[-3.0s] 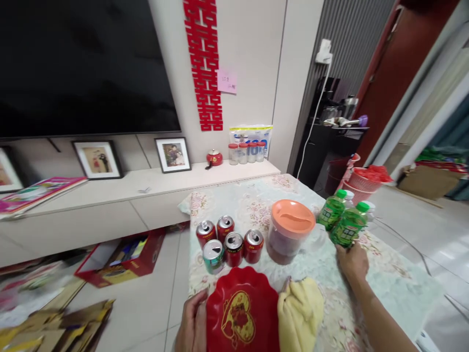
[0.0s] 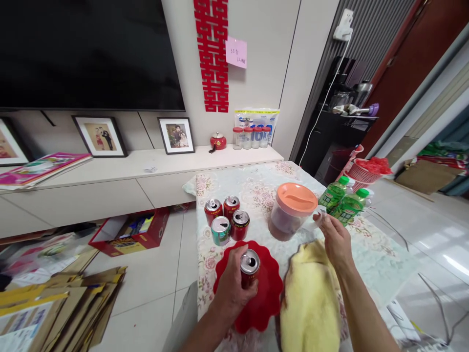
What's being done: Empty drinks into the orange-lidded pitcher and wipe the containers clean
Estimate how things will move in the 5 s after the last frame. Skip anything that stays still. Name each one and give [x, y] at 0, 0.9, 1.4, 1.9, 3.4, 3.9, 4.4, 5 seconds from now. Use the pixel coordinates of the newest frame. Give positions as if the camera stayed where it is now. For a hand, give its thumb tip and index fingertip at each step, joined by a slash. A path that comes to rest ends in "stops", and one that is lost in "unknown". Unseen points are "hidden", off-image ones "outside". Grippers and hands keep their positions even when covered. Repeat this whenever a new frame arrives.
clear pitcher with orange lid: hidden [311, 241] [314, 254] [303, 255] [293, 261] stops

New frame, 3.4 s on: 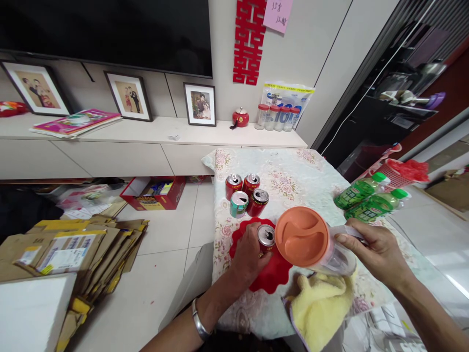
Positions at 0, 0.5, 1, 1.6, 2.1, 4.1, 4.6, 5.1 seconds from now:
right hand: [334, 232]/[353, 248] [331, 235]/[352, 246] [329, 233]/[351, 244] [329, 233]/[351, 244] [328, 233]/[352, 242] [325, 232]/[349, 241] stops

